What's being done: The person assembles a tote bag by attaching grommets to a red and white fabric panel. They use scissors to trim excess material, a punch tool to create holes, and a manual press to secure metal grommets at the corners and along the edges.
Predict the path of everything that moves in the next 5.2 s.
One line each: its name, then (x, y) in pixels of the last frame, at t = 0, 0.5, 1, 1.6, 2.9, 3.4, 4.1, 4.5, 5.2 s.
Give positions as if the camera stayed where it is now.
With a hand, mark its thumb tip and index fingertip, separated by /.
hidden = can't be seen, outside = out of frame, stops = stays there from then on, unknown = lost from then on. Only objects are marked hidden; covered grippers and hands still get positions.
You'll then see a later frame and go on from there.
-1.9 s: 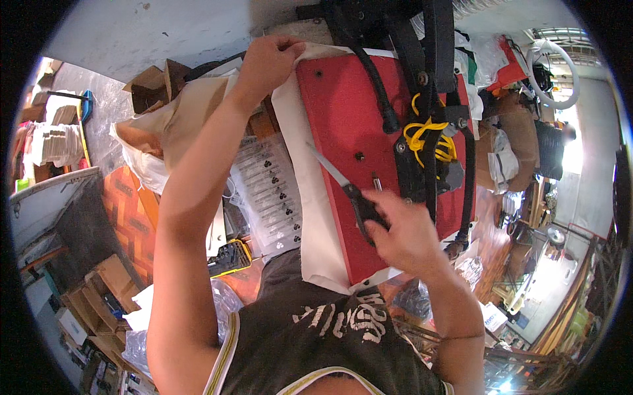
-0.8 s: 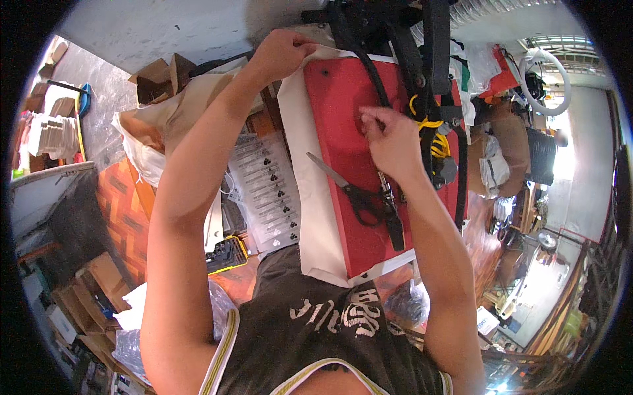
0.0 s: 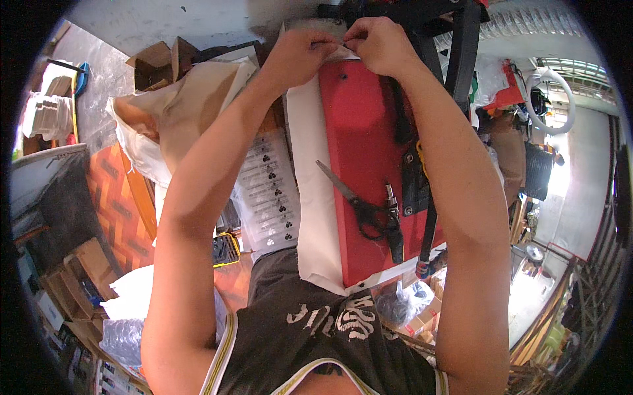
right hand: (350, 42)/(348, 37) (352, 50)/(347, 44) (348, 44)/(344, 35) (351, 53)/(359, 43) (350, 55)/(355, 52) (355, 54)/(363, 57) (355, 55)/(355, 51) (354, 57)/(356, 53) (354, 64)/(354, 59)

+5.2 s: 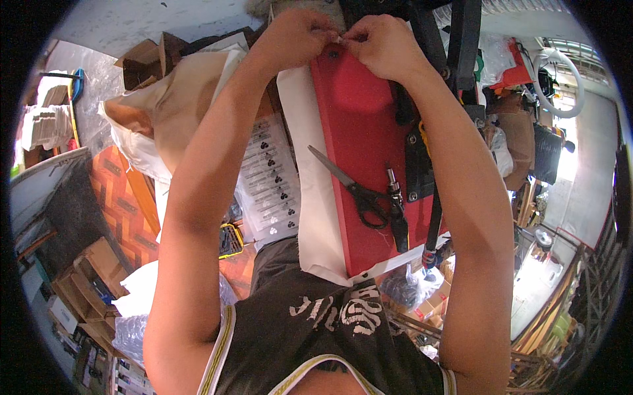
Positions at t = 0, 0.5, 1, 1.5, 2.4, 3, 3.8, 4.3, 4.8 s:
left hand: (330, 35)/(330, 30) (325, 32)/(324, 28) (325, 35)/(325, 31) (323, 32)/(324, 29) (323, 25)/(325, 23) (308, 43)/(328, 40) (310, 53)/(329, 49) (321, 49)/(324, 42) (323, 52)/(326, 43)
right hand: (346, 41)/(346, 36) (345, 39)/(344, 34) (340, 43)/(344, 38) (351, 37)/(359, 36) (346, 35)/(342, 28) (356, 50)/(344, 46) (340, 54)/(340, 51) (352, 56)/(354, 55) (399, 242)/(412, 226)

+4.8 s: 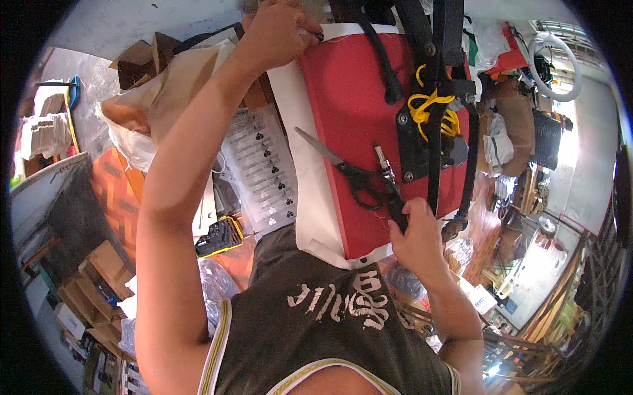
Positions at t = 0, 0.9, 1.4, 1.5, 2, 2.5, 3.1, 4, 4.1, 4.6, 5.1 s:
black and yellow screwdriver: (393, 195) (392, 38) (388, 34) (386, 34) (382, 32) (383, 31) outside outside outside outside outside
left hand: (310, 38)/(313, 30) (315, 41)/(316, 30) (313, 40)/(316, 29) (314, 40)/(315, 29) (314, 41)/(315, 30) (315, 42)/(314, 30) (313, 41)/(313, 28) (329, 25)/(323, 8) (327, 25)/(323, 10) (338, 28)/(322, 13) (304, 38)/(316, 29)
right hand: (397, 224)/(409, 207) (412, 42)/(430, 30) (409, 43)/(420, 25) (408, 44)/(414, 23) (410, 43)/(409, 18) (411, 42)/(410, 19) outside outside outside outside outside

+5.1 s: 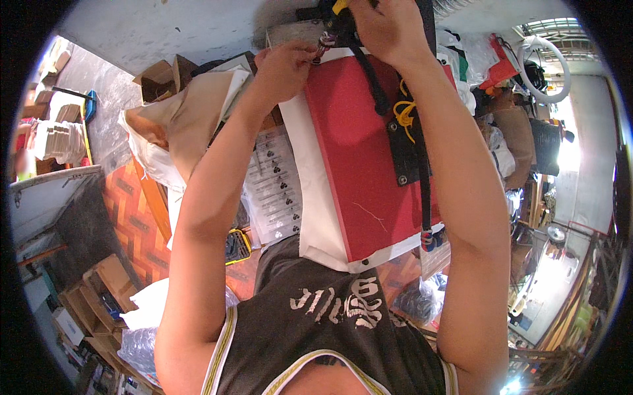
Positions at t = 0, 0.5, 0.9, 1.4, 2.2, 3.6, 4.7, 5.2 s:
right hand: outside outside outside outside outside outside outside (338, 2)/(365, 4)

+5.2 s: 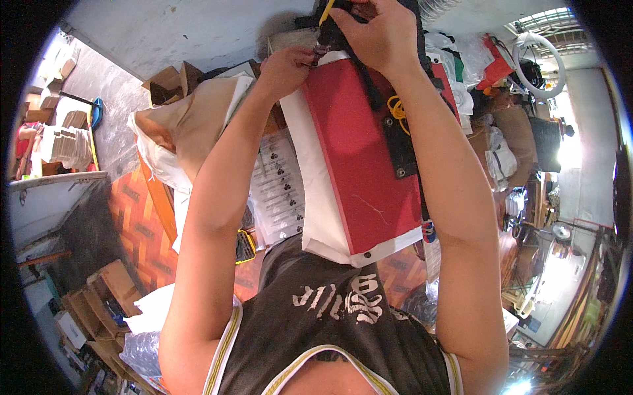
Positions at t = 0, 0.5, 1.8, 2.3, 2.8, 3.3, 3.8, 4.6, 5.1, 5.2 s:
left hand: (302, 70)/(310, 62) (301, 71)/(305, 66) (287, 265)/(288, 260) (410, 342)/(412, 337) (316, 295)/(310, 291) (279, 285)/(276, 283) (276, 294)/(277, 293) (282, 66)/(290, 50) (279, 68)/(295, 55) (280, 67)/(298, 54)
right hand: (332, 8)/(356, 8) (333, 2)/(356, 5) outside outside (311, 2)/outside (319, 6)/outside outside outside outside outside

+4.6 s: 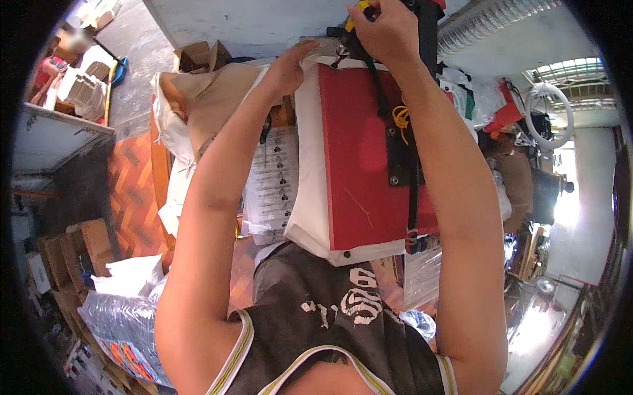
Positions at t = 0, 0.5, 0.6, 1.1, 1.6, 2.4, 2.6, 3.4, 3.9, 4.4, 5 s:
black and yellow screwdriver: (351, 30) (351, 31) (351, 31) (364, 33) (353, 35) (355, 35) (352, 35) (498, 106) (475, 247) (448, 267) (404, 282)
white fabric sheet: (312, 163) (312, 159) (311, 158) (310, 158) (312, 157) (313, 158) (312, 158) (314, 164) (355, 190) (393, 246) (315, 219)
left hand: (306, 62)/(316, 50) (303, 66)/(320, 57) (304, 64)/(323, 56) (314, 67)/(327, 65) (311, 69)/(324, 67) (314, 69)/(324, 66) (314, 69)/(325, 66) (294, 190)/(310, 200) (356, 237)/(357, 218) (343, 266)/(355, 247) (256, 249)/(253, 244)
right hand: (361, 5)/(374, 8) (361, 10)/outside (362, 10)/(375, 2) (372, 25)/(384, 15) (364, 21)/(380, 14) (356, 26)/(366, 16) (353, 27)/(363, 17) (532, 99)/(521, 86) (494, 220)/(487, 214) (440, 255)/(440, 250) (395, 288)/(396, 276)

